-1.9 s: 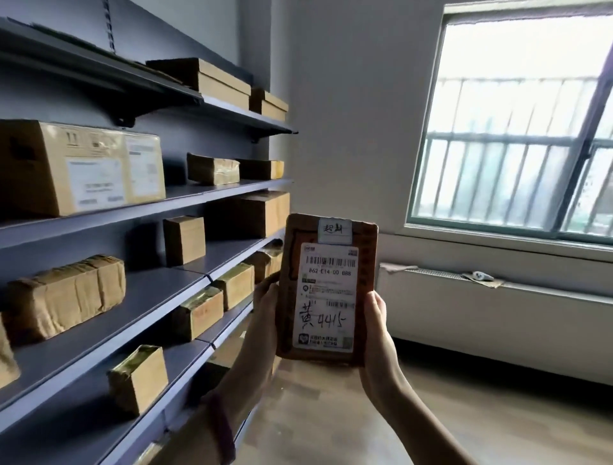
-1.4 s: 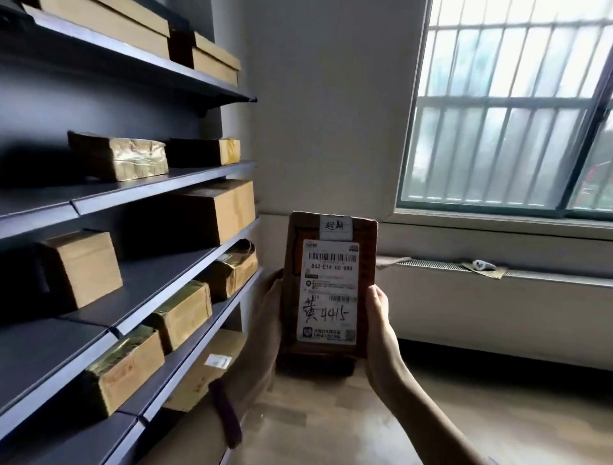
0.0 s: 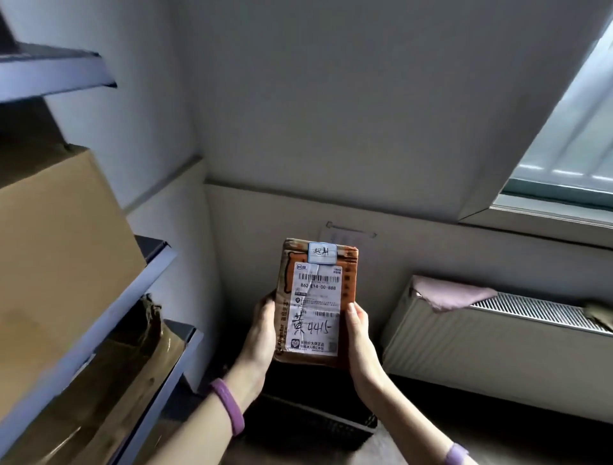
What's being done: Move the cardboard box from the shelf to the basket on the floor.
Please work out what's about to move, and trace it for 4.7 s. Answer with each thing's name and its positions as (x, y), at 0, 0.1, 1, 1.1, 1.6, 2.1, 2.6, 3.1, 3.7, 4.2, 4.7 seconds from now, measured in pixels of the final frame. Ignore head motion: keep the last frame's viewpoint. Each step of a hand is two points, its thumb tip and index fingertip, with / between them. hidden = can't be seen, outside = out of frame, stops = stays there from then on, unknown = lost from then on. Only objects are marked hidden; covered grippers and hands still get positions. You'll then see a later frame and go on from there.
small orange parcel with white label: (316, 302) (315, 300) (301, 359) (300, 361) (290, 357) (292, 350) (288, 319) hidden hidden hidden hidden
left hand: (272, 302)/(293, 307) (275, 297)/(291, 298) (289, 352)/(289, 351) (287, 354)/(289, 352) (285, 366)/(284, 356) (287, 358)/(284, 351) (280, 309)/(277, 301) (249, 276)/(245, 261) outside unknown
right hand: (345, 303)/(336, 299) (340, 303)/(332, 300) (311, 356)/(306, 357) (309, 359)/(304, 359) (298, 360)/(295, 360) (298, 352)/(301, 350) (285, 304)/(284, 302) (245, 270)/(239, 266) outside unknown

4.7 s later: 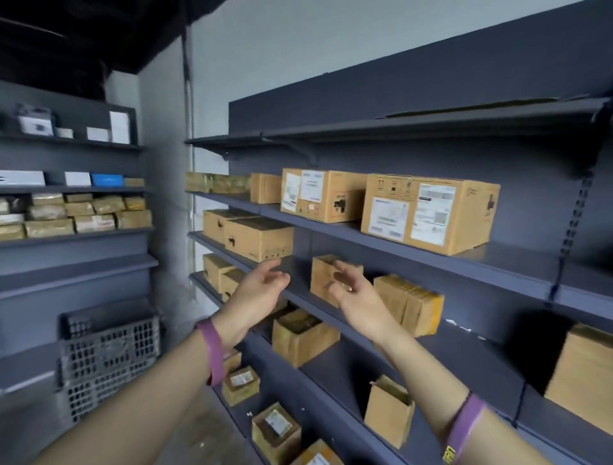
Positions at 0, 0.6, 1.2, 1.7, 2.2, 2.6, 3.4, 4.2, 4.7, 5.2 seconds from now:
taped cardboard box with green tree print: (216, 183) (216, 183) (216, 183) (216, 183) (210, 185) (211, 186) (193, 178) (193, 189) (193, 195) (183, 194)
left hand: (287, 270)/(282, 255) (173, 226)/(171, 218) (149, 203)/(148, 198) (159, 188)/(159, 184) (184, 174)/(182, 173) (194, 171)/(194, 176) (171, 168)/(179, 174) unknown
right hand: (325, 280)/(334, 258) (195, 223)/(201, 212) (165, 204)/(172, 197) (180, 188)/(186, 181) (205, 172)/(217, 170) (198, 178)/(209, 173) (161, 176)/(170, 173) unknown

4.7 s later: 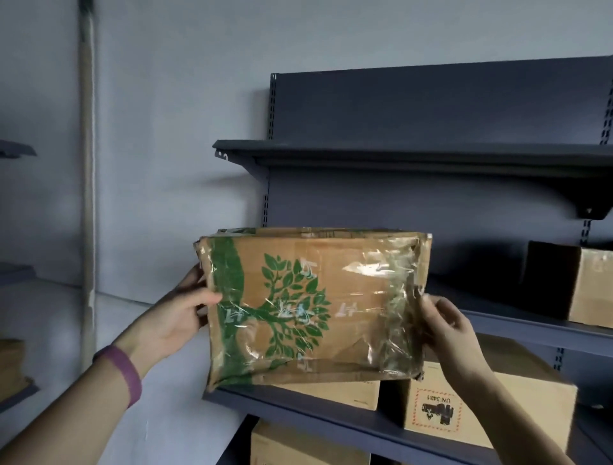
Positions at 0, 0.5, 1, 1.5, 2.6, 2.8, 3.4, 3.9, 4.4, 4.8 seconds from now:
taped cardboard box with green tree print: (314, 307) (294, 309) (275, 357) (282, 327) outside outside hidden hidden hidden hidden
left hand: (222, 300)/(232, 263) (168, 274)/(196, 278) (162, 313)/(181, 326) (146, 346)/(160, 309) (506, 333)/(514, 348) outside unknown
right hand: (420, 295)/(404, 301) (414, 283)/(374, 293) (416, 309)/(385, 313) (381, 314)/(382, 287) outside unknown

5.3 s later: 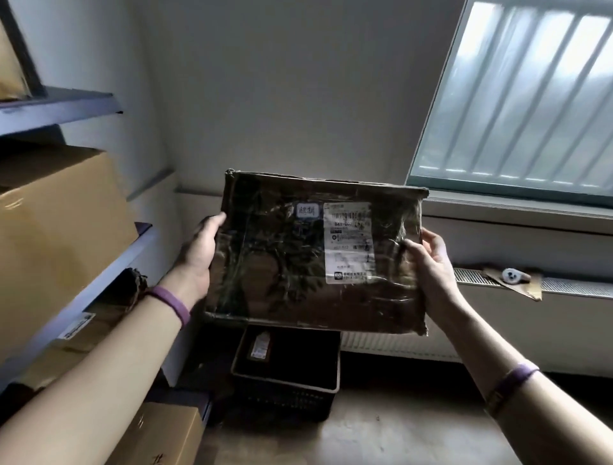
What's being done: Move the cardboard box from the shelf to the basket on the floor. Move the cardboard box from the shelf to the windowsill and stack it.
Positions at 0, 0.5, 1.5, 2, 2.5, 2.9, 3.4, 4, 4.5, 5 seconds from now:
taped cardboard box with green tree print: (318, 252) (316, 246) (298, 345) (304, 359) (301, 364) (300, 369) (298, 369) (298, 369) hidden hidden
left hand: (227, 214)/(244, 222) (266, 211)/(269, 217) (267, 312)/(265, 319) (276, 342)/(272, 339) (281, 350)/(272, 340) (285, 359)/(282, 351) (287, 304)/(283, 299) (281, 229)/(272, 222) (144, 247)/(102, 235) unknown
right hand: (403, 239)/(409, 228) (370, 230)/(373, 225) (331, 323)/(332, 319) (327, 332)/(333, 330) (314, 348)/(326, 344) (303, 367)/(309, 359) (300, 306)/(307, 303) (287, 227)/(288, 222) (151, 232)/(134, 215) unknown

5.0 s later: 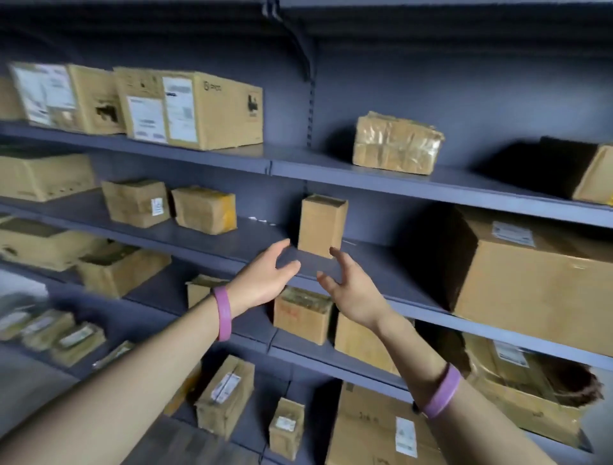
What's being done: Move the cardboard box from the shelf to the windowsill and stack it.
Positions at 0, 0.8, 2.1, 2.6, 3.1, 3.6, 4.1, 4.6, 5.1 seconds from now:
left hand: (298, 257)/(288, 235) outside outside outside outside outside outside outside outside
right hand: (317, 270)/(330, 246) outside outside outside outside outside outside outside outside

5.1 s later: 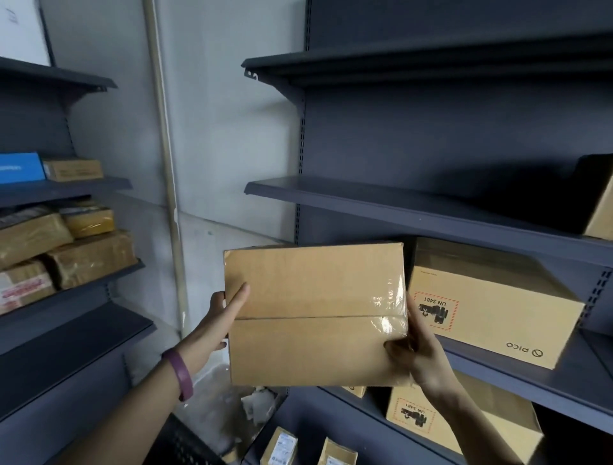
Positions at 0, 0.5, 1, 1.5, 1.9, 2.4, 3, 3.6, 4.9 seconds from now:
brown PICO cardboard box: (317, 314) (317, 303) (314, 289) (309, 299) (305, 284) (336, 281) (309, 310) (272, 279) outside
left hand: (245, 280)/(238, 293) (230, 265)/(243, 283) (227, 317)/(232, 297) (225, 359)/(233, 309) (219, 331)/(230, 301) (240, 306)/(247, 287) (215, 304)/(234, 304) (203, 289)/(211, 285) outside
right hand: (388, 349)/(400, 296) (386, 323)/(387, 307) (390, 326)/(387, 297) (381, 374)/(389, 317) (340, 344)/(363, 291) (406, 307)/(419, 286) (396, 303)/(391, 286) (345, 261)/(352, 247) unknown

